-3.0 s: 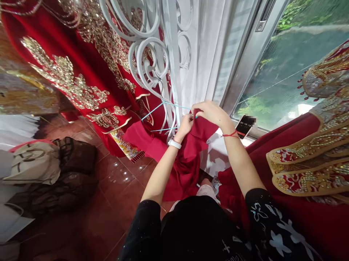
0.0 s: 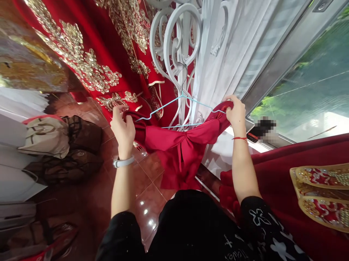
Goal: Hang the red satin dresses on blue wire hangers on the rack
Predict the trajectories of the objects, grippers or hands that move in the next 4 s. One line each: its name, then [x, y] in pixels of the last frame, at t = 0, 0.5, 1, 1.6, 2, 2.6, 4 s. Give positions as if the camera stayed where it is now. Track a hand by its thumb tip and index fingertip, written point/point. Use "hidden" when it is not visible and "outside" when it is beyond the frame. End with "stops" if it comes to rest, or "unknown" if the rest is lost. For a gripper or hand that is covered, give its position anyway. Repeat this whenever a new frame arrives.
red satin dress with bow: [181, 149] [183, 165] [181, 172] [184, 177] [184, 173] [184, 175] [186, 162]
left hand: [128, 120]/[130, 110] [136, 144]/[133, 137] [149, 149]/[150, 144] [149, 151]/[151, 147] [147, 157]/[149, 153] [149, 165]/[150, 165] [156, 163]/[160, 160]
right hand: [228, 111]/[221, 103] [224, 135]/[219, 128] [223, 139]/[222, 147] [206, 164]/[207, 150] [207, 141]/[202, 140] [208, 133]/[208, 135] [200, 120]/[197, 116]

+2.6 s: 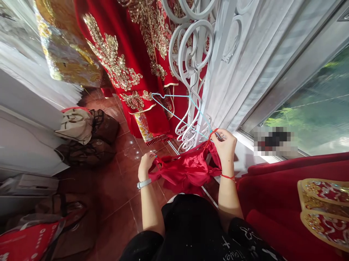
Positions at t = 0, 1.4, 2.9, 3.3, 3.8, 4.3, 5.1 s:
red satin dress with bow: [185, 171] [188, 159] [185, 159] [191, 159] [195, 158] [194, 156] [186, 157]
left hand: [155, 158]/[156, 158] [161, 156]/[165, 155] [164, 125]/[164, 117] [164, 118]/[165, 116] [165, 117]/[165, 117] [165, 120]/[166, 118] [161, 124]/[160, 122]
right hand: [213, 134]/[213, 136] [206, 121]/[204, 116] [211, 139]/[209, 133] [229, 149]/[230, 151] [245, 121]/[245, 119] [232, 121]/[231, 107] [163, 130]/[159, 129]

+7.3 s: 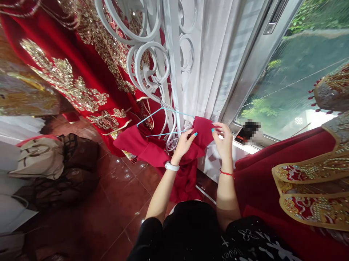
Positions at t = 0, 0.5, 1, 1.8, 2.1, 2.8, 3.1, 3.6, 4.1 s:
red satin dress with bow: [183, 163] [173, 168] [173, 169] [170, 166] [169, 161] [177, 180] [174, 184] [178, 189] [168, 195]
left hand: [196, 134]/[199, 132] [138, 135]/[135, 124] [134, 139]/[131, 123] [125, 137]/[126, 128] [106, 140]/[110, 135] [137, 163]/[140, 162] [133, 166]/[136, 164] [135, 175]/[138, 174] [128, 182]/[131, 178]
right hand: [214, 132]/[211, 126] [197, 124]/[193, 119] [200, 126]/[195, 121] [206, 121]/[200, 117] [211, 118]/[205, 119] [210, 152]/[212, 153] [213, 156]/[214, 161] [212, 163]/[210, 159] [193, 180]/[186, 170]

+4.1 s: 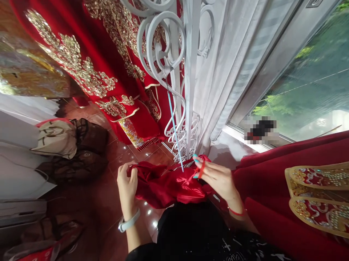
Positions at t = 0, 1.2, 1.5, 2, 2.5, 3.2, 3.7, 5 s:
red satin dress with bow: [173, 186] [179, 173] [179, 171] [180, 170] [178, 163] [180, 164] [180, 167] [175, 165]
light blue wire hanger: [175, 129] [169, 117] [170, 117] [172, 117] [176, 118] [176, 114] [177, 118] [179, 117]
left hand: [135, 169]/[137, 166] [147, 171]/[148, 171] [145, 177]/[146, 176] [138, 158]/[137, 162] [136, 125]/[142, 123] [151, 167]/[153, 166] [150, 164]/[147, 162] [150, 134]/[151, 125]
right hand: [200, 174]/[196, 164] [205, 135]/[203, 134] [201, 131]/[201, 126] [208, 122]/[205, 121] [213, 116]/[209, 115] [153, 131]/[147, 121] [153, 136]/[154, 137] [172, 140]/[164, 138]

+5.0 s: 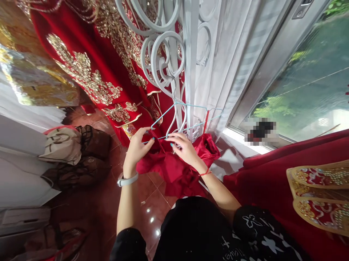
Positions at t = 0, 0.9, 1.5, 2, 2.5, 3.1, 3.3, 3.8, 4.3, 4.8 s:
red satin dress with bow: [177, 167] [188, 164] [189, 162] [185, 162] [178, 160] [176, 163] [177, 162] [184, 155] [193, 157] [194, 158]
left hand: [152, 138]/[153, 129] [152, 128]/[152, 127] [153, 129]/[154, 128] [146, 139]/[139, 131] [148, 145]/[146, 143] unknown
right hand: [174, 143]/[166, 141] [233, 132]/[234, 130] [216, 111]/[216, 111] [182, 129]/[176, 125] [154, 132]/[153, 131] [155, 137]/[153, 137] [155, 137]/[152, 137] [226, 135]/[221, 127] [225, 136]/[222, 135] [223, 117]/[216, 119]

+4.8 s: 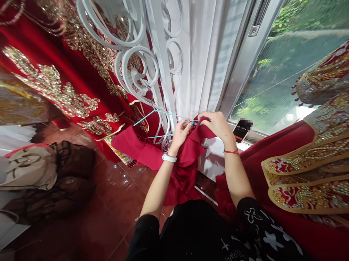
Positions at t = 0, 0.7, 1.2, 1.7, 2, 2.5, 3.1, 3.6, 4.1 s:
red satin dress with bow: [180, 163] [176, 162] [164, 166] [163, 166] [165, 166] [168, 168] [170, 181] [177, 177] [171, 183]
left hand: [194, 122]/[193, 123] [182, 142]/[184, 134] [138, 139]/[128, 129] [132, 140]/[128, 129] [124, 138]/[125, 130] [113, 148]/[113, 143] [129, 166]/[130, 163] [123, 176]/[126, 175] [124, 177]/[118, 169]
right hand: [204, 121]/[198, 123] [188, 128]/[189, 116] [192, 124]/[188, 116] [193, 123]/[187, 119] [197, 120]/[193, 116] [203, 135]/[202, 135] [203, 145]/[202, 148] [203, 142]/[206, 134] [187, 134]/[185, 131]

